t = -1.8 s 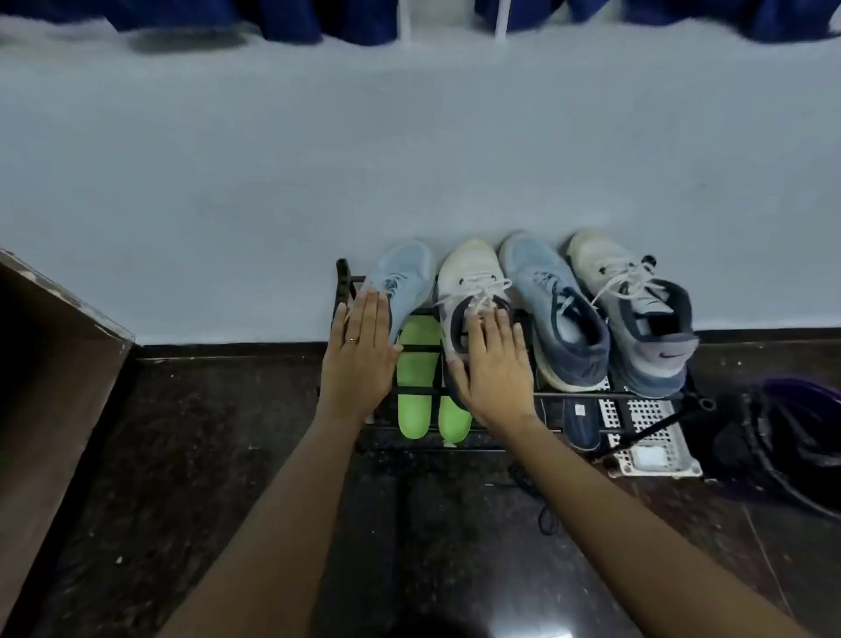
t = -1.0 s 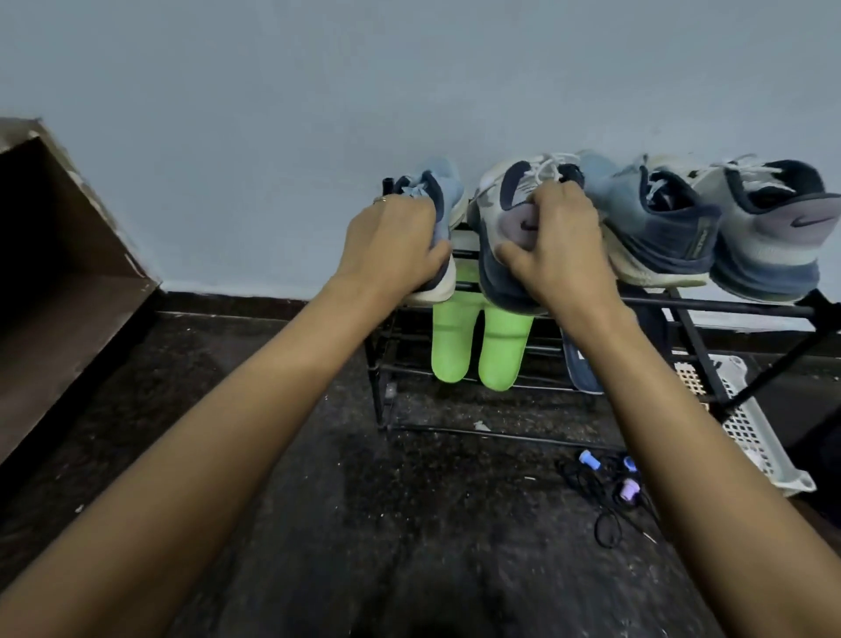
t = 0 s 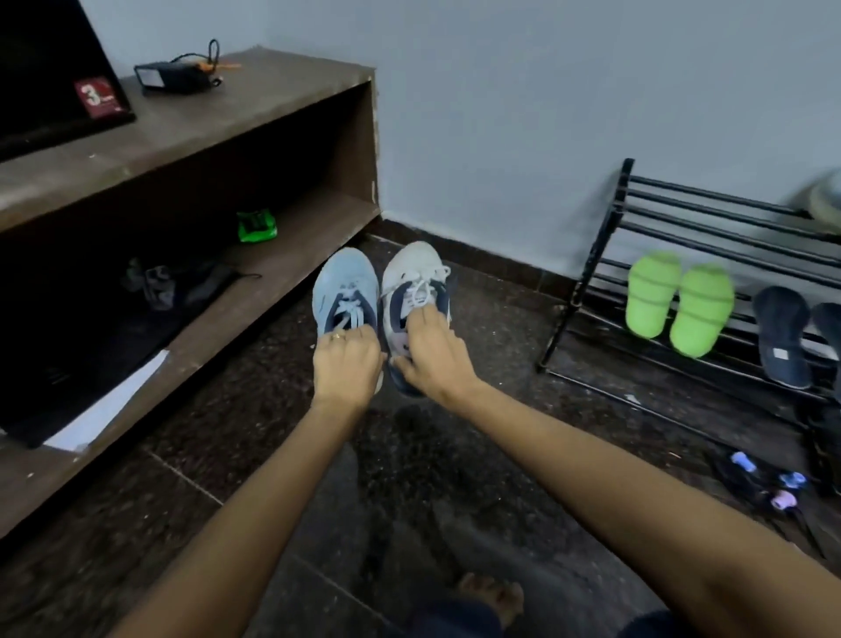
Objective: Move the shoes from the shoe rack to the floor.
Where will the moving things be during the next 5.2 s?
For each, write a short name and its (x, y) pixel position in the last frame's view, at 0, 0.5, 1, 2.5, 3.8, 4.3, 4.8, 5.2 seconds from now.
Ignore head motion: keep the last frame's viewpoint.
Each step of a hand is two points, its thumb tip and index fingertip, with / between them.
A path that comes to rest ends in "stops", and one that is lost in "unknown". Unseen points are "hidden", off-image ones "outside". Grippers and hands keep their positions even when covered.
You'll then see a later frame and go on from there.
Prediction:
light blue sneaker: (346, 305) (310, 405) (318, 417) hidden (321, 429) stops
white sneaker: (415, 300) (369, 400) (376, 423) hidden (374, 417) stops
light blue sneaker: (827, 200) hidden hidden outside (463, 331) (439, 420) (418, 410) (417, 408)
white sneaker: hidden hidden hidden outside (533, 329) (492, 419) (468, 410) (469, 405)
left hand: (374, 390)/(358, 366) (332, 478)/(327, 457) (358, 412)/(350, 405) outside (476, 417)/(490, 368) (441, 503)/(450, 458) (420, 487)/(423, 451) (543, 384)/(530, 372)
right hand: (396, 349)/(412, 318) (348, 445)/(362, 416) (387, 434)/(392, 398) outside (533, 411)/(536, 380) (502, 461)/(497, 438) (480, 460)/(466, 436) (608, 371)/(612, 372)

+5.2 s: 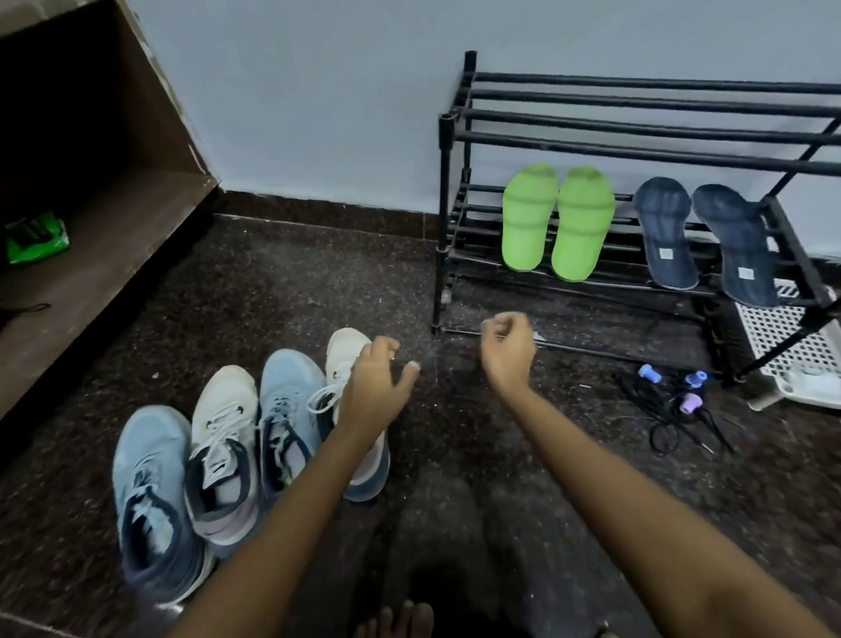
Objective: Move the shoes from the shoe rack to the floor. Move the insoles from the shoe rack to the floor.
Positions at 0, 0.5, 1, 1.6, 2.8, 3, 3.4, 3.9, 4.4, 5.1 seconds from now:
lime green insole: (528, 217) (527, 217) (506, 255) (433, 429) (443, 409) stops
lime green insole: (582, 222) (580, 223) (565, 270) (493, 421) (499, 425) stops
dark blue insole: (665, 233) (665, 233) (665, 233) (665, 233) (667, 232) (665, 234) (629, 304) (553, 428) (556, 419) (556, 419)
dark blue insole: (737, 243) (737, 243) (737, 243) (737, 243) (744, 241) (742, 253) (700, 341) (618, 439) (615, 431) (615, 431)
white perforated plastic tray: (788, 345) (788, 345) (788, 345) (788, 345) (788, 345) (788, 345) (788, 345) (788, 345) (788, 345) (818, 357)
left hand: (413, 363)/(398, 351) (519, 257)/(504, 273) (502, 323)/(501, 312) (440, 509)/(441, 492) (681, 276)/(652, 294) (667, 293)/(650, 291) (632, 369)/(631, 357) (554, 502)/(551, 481) (562, 468)/(549, 456) (659, 495)/(657, 482)
right hand: (489, 324)/(493, 324) (578, 268)/(581, 275) (567, 338)/(575, 328) (510, 489)/(514, 481) (764, 296)/(782, 303) (740, 312)/(760, 309) (689, 422)/(710, 405) (614, 508)/(632, 491) (697, 476)/(716, 477) (793, 424)/(800, 410)

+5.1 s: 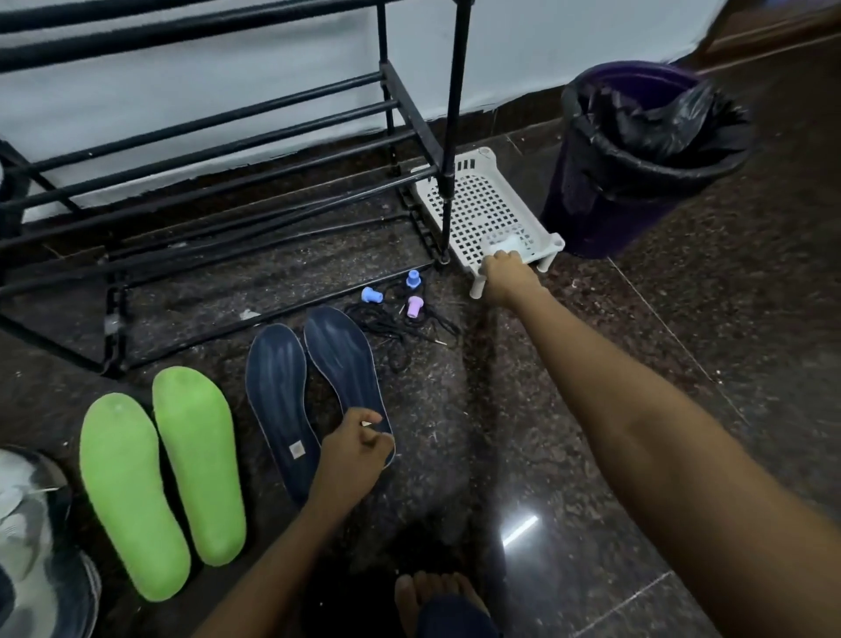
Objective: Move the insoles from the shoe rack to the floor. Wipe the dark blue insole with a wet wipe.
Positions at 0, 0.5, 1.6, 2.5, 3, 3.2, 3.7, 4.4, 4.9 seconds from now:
dark blue insole: (348, 372) (348, 372) (348, 372) (348, 372) (211, 283) (53, 165) hidden hidden hidden
white perforated plastic tray: (484, 213) (518, 334) (521, 358) stops
white wet wipe: hidden hidden (538, 356) (377, 434) (269, 384) (165, 177) hidden hidden hidden
left hand: (385, 433)/(381, 421) (415, 463)/(412, 450) (378, 446)/(371, 438) (293, 421)/(320, 429) (99, 255)/(273, 257) outside/(123, 108) unknown
right hand: (486, 286)/(489, 268) (495, 404)/(486, 389) (546, 361)/(549, 348) (376, 435)/(389, 438) (250, 385)/(277, 395) (159, 152)/(101, 127) unknown

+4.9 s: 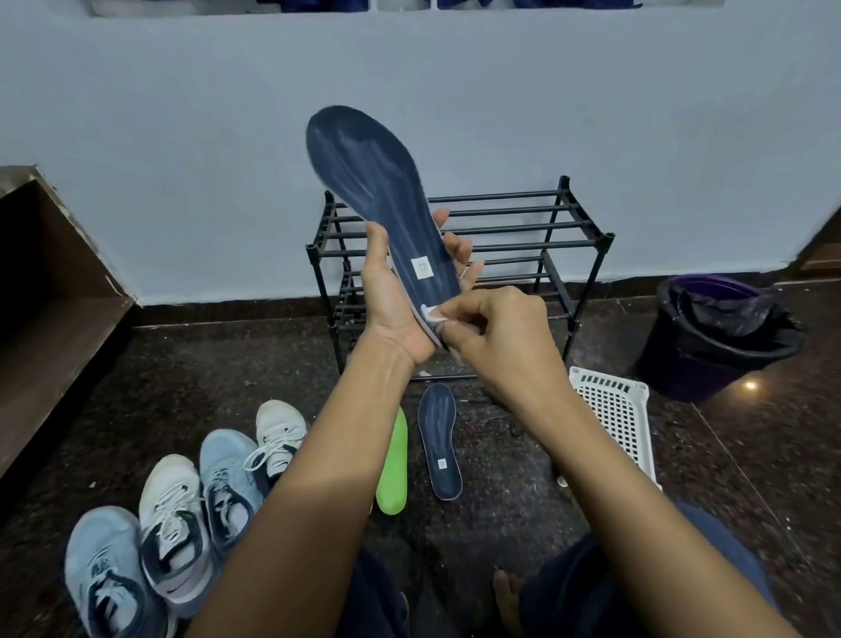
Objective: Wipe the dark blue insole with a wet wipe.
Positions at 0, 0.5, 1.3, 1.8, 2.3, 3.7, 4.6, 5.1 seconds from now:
dark blue insole: (392, 210) (387, 197) (399, 192) (396, 201) (376, 218) (384, 211) (395, 226) (389, 224)
white wet wipe: (434, 316) (431, 313) (429, 313) (425, 311) (416, 324) (419, 319) (435, 325) (438, 346)
left hand: (383, 214)/(453, 222) (376, 208)/(450, 217) (404, 220)/(452, 223) (393, 216)/(463, 230) (375, 239)/(439, 251) (386, 242)/(444, 265) (385, 238)/(461, 267) (381, 235)/(453, 264)
right hand: (441, 319)/(432, 307) (434, 315)/(426, 305) (437, 316)/(428, 303) (433, 311)/(426, 303) (416, 322)/(411, 318) (424, 321)/(418, 310) (433, 315)/(432, 309) (434, 338)/(432, 342)

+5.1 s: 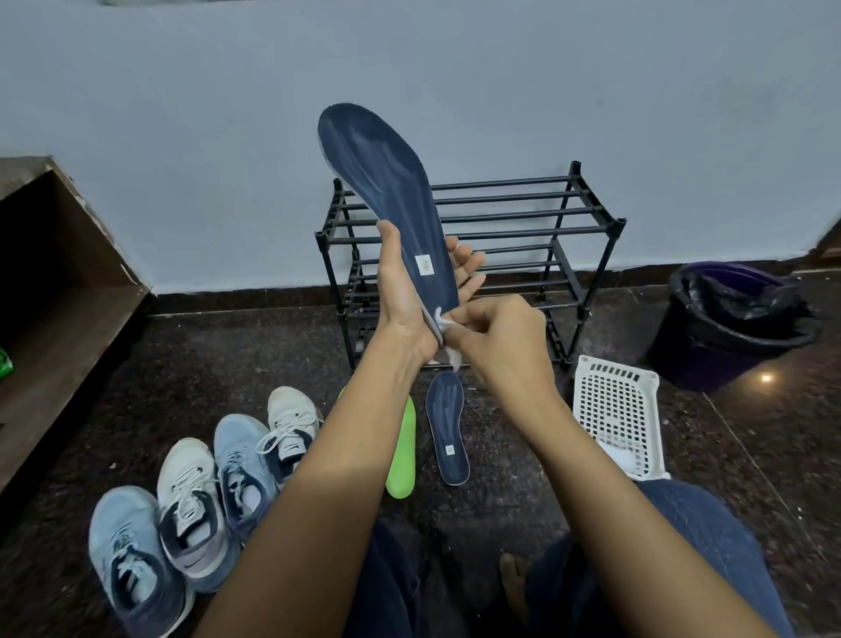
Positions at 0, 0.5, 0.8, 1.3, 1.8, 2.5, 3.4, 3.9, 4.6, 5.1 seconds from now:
dark blue insole: (397, 208) (400, 215) (419, 216) (410, 219) (405, 215) (406, 194) (382, 213) (394, 216) (395, 227) (405, 227)
white wet wipe: (445, 329) (445, 329) (433, 284) (431, 280) (428, 280) (442, 275) (438, 315) (449, 323) (435, 311) (449, 316)
left hand: (388, 218)/(461, 247) (388, 218)/(464, 247) (404, 227)/(478, 255) (396, 222)/(472, 249) (394, 215)/(475, 234) (399, 211)/(477, 232) (364, 221)/(443, 233) (380, 219)/(454, 233) (375, 214)/(454, 226) (382, 215)/(465, 231)
right hand: (442, 320)/(440, 324) (439, 320)/(435, 313) (437, 289)/(431, 274) (444, 287)/(432, 274) (443, 290)/(429, 276) (452, 282)/(442, 269) (437, 309)/(432, 300) (443, 319)/(438, 311) (441, 316)/(434, 306) (445, 308)/(442, 301)

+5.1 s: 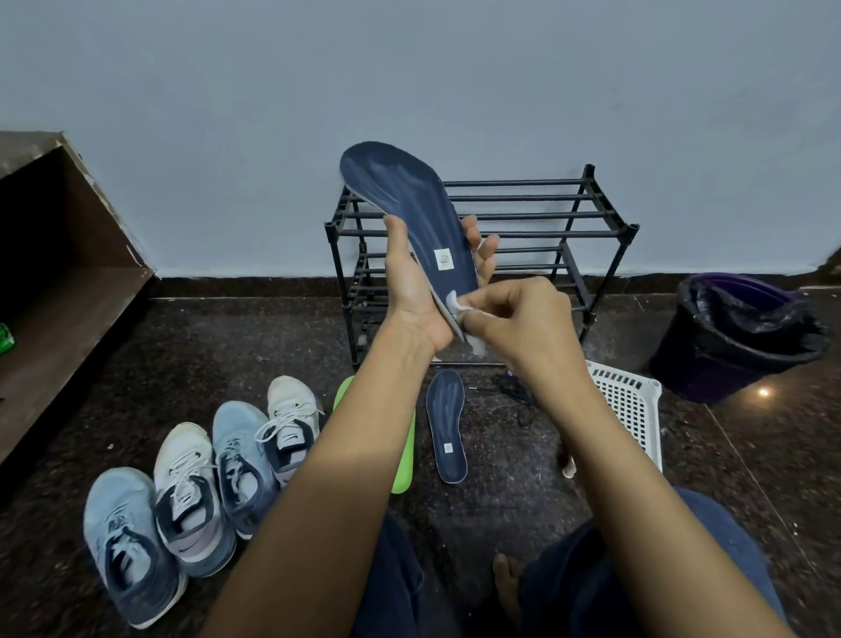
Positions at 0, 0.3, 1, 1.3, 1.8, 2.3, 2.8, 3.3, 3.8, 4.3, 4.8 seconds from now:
dark blue insole: (420, 221) (435, 224) (425, 212) (410, 209) (420, 206) (414, 198) (409, 204) (405, 204) (391, 207) (377, 200) (394, 206)
white wet wipe: (461, 313) (472, 273) (460, 275) (467, 309) (497, 276) (456, 316) (451, 309) (449, 306) (453, 308) (456, 301) (453, 299)
left hand: (398, 207)/(481, 228) (419, 214)/(498, 245) (410, 214)/(490, 236) (396, 215)/(474, 225) (410, 201)/(494, 229) (409, 202)/(486, 225) (400, 201)/(477, 225) (391, 191)/(474, 221) (433, 205)/(462, 237) (418, 203)/(453, 229) (421, 208)/(466, 238)
right hand: (457, 305)/(454, 298) (479, 275)/(474, 265) (473, 283)/(464, 274) (467, 310)/(463, 305) (495, 269)/(491, 261) (455, 311)/(448, 300) (453, 304)/(443, 293) (450, 298)/(442, 291) (462, 310)/(447, 299) (467, 304)/(458, 294) (462, 300)/(454, 292)

